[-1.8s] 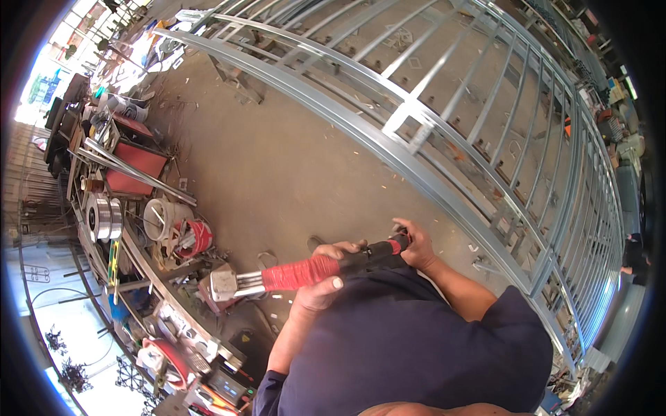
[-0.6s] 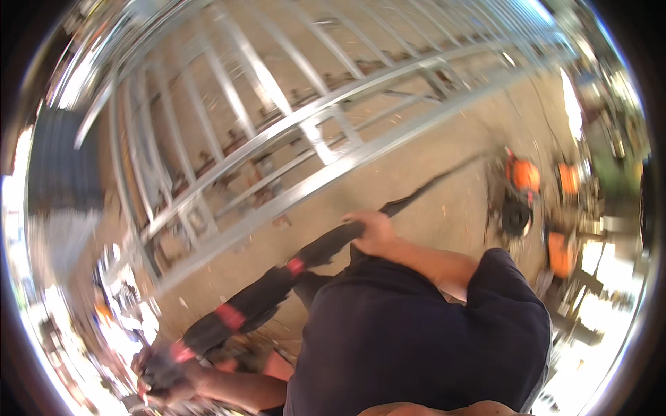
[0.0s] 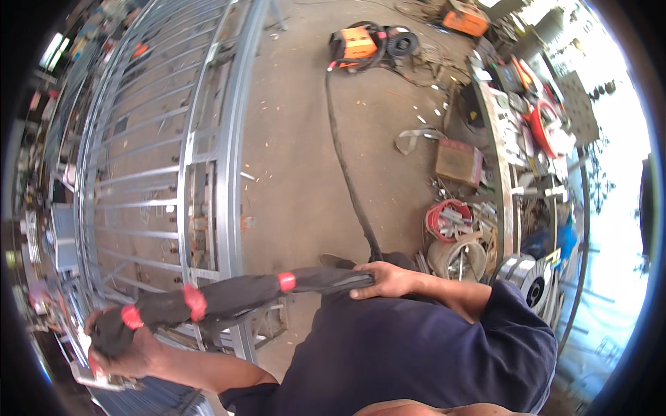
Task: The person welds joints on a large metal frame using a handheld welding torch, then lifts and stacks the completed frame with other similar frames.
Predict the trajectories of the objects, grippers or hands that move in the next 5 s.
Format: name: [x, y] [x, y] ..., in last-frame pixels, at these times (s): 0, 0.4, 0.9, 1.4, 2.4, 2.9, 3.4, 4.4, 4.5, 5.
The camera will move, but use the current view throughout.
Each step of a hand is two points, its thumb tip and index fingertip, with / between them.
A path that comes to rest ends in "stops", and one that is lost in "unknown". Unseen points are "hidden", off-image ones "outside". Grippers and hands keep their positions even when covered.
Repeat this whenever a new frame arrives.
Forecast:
red-taped welding torch with black cable: [110, 335] [346, 175] [528, 193] [603, 209] [562, 230] [525, 245] hidden hidden hidden hidden
left hand: [97, 353]/[90, 327] [401, 202]/[411, 152] [575, 243]/[576, 232] [599, 236]/[587, 228] [355, 249]/[344, 248] [367, 290]/[357, 293] [377, 308]/[371, 310] [368, 367]/[372, 365] [365, 376]/[370, 373] [357, 402]/[362, 398]
right hand: [354, 297]/[349, 282] [459, 338]/[454, 326] [479, 335]/[485, 311] [590, 265]/[587, 259] [572, 226]/[570, 226] [527, 233]/[524, 233] [519, 231]/[519, 232] [290, 344]/[287, 337] [277, 370]/[275, 364] [262, 409]/[258, 401]

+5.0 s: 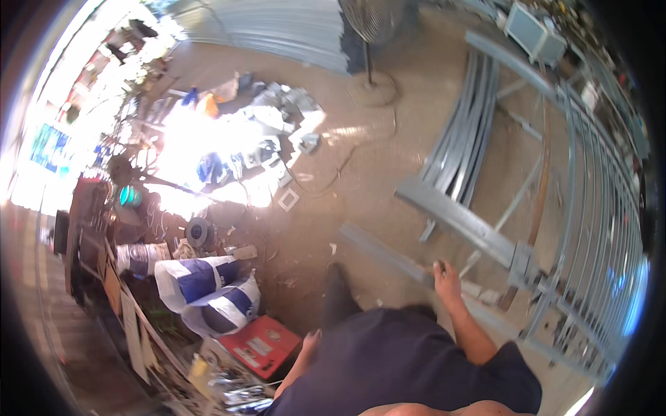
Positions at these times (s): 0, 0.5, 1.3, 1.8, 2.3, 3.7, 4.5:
large galvanized metal frame with bars: [604, 213] [604, 213] [604, 213] [604, 213] [604, 213] [639, 248] [606, 321]
left hand: [319, 330]/[315, 330] [270, 251]/[272, 253] [331, 130]/[331, 132] [416, 108]/[410, 114] [541, 108]/[534, 119] [577, 130]/[574, 136] [566, 228]/[557, 232]
right hand: [434, 266]/[439, 261] [420, 261]/[423, 263] [435, 253]/[433, 256] [481, 227]/[477, 231] [550, 254]/[536, 254] [558, 308]/[551, 302] [482, 410]/[480, 400]

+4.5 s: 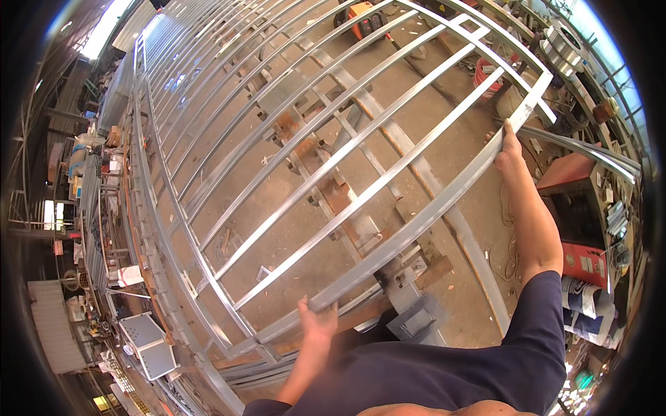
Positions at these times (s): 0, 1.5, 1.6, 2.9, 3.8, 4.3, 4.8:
large galvanized metal frame with bars: [255, 99] [260, 101] [283, 87] [285, 73] [285, 73] [285, 73] [285, 83]
left hand: [303, 297]/[315, 292] [308, 266]/[329, 274] [308, 267]/[328, 275] [467, 387]/[469, 377] [532, 336]/[523, 339] [507, 295]/[498, 302] [363, 337]/[356, 332]
right hand: [504, 118]/[495, 129] [394, 412]/[402, 414] [392, 412]/[400, 414] [485, 412]/[486, 411] [591, 260]/[582, 257] [559, 142]/[541, 150] [510, 97]/[500, 104]

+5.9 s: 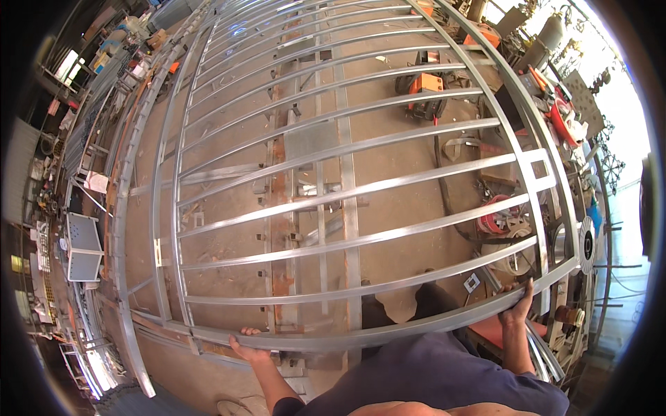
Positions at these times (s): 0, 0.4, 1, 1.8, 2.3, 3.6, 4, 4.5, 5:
large galvanized metal frame with bars: [312, 104] [340, 78] [354, 39] outside outside outside outside outside outside
left hand: [229, 335]/[240, 333] [251, 316]/[267, 314] [287, 245]/[306, 241] [291, 93]/[304, 95] [296, 41]/[308, 42] outside outside outside outside
right hand: [531, 278]/[518, 282] [530, 241]/[520, 242] [533, 161]/[525, 163] [483, 62]/[477, 62] [457, 28]/[451, 28] outside outside outside outside

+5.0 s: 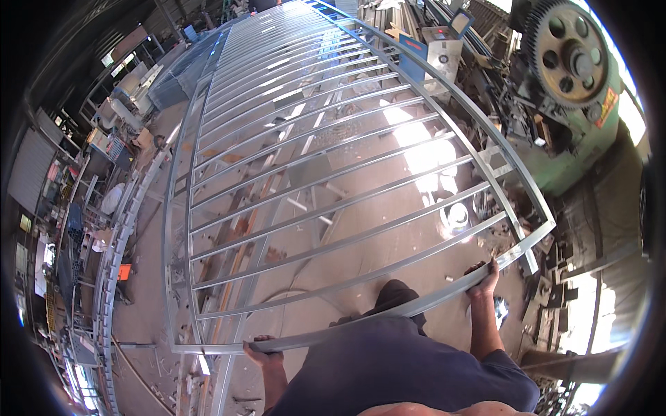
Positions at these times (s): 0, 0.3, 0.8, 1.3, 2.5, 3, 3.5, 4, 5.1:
large galvanized metal frame with bars: [302, 125] [314, 96] [324, 62] [330, 42] [316, 24] [297, 26] [276, 26] [262, 31] [223, 43]
left hand: [242, 341]/[256, 341] [256, 281]/[270, 282] [290, 186]/[302, 189] [316, 113]/[325, 115] [303, 57]/[309, 58] [278, 56]/[283, 57] [248, 56]/[252, 56] [228, 63]/[231, 63] [185, 75]/[187, 75]
right hand: [495, 257]/[485, 264] [489, 190]/[481, 195] [471, 118]/[466, 121] [454, 75]/[449, 77] [406, 34]/[403, 36] [373, 29]/[370, 31] [337, 27]/[335, 30] [308, 36]/[308, 39] [230, 51]/[227, 54]

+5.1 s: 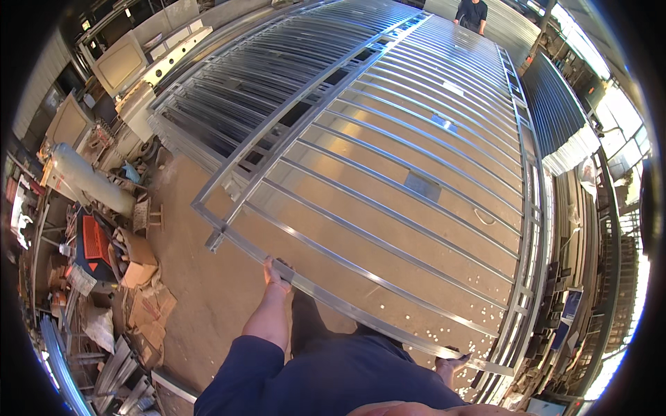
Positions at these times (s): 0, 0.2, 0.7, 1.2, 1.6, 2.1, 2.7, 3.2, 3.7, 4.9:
large galvanized metal frame with bars: [427, 140] [404, 123] [346, 105] [307, 95] [275, 82] [254, 83] [251, 89] [244, 94] [244, 94] [257, 80]
left hand: [269, 253]/[278, 260] [246, 216]/[253, 221] [210, 170]/[215, 176] [197, 151]/[199, 155] [174, 134]/[175, 137] [163, 136]/[163, 138] [162, 132]/[163, 136] [163, 127]/[162, 130] [174, 138]/[180, 130] [180, 142]/[189, 133]
right hand: [473, 353]/[459, 348] [445, 329]/[431, 322] [373, 283]/[362, 277] [321, 237]/[309, 231] [256, 197]/[249, 194] [227, 184]/[224, 184] [222, 180]/[220, 181] [215, 164]/[217, 169] [190, 176]/[196, 183] [217, 180]/[226, 185]

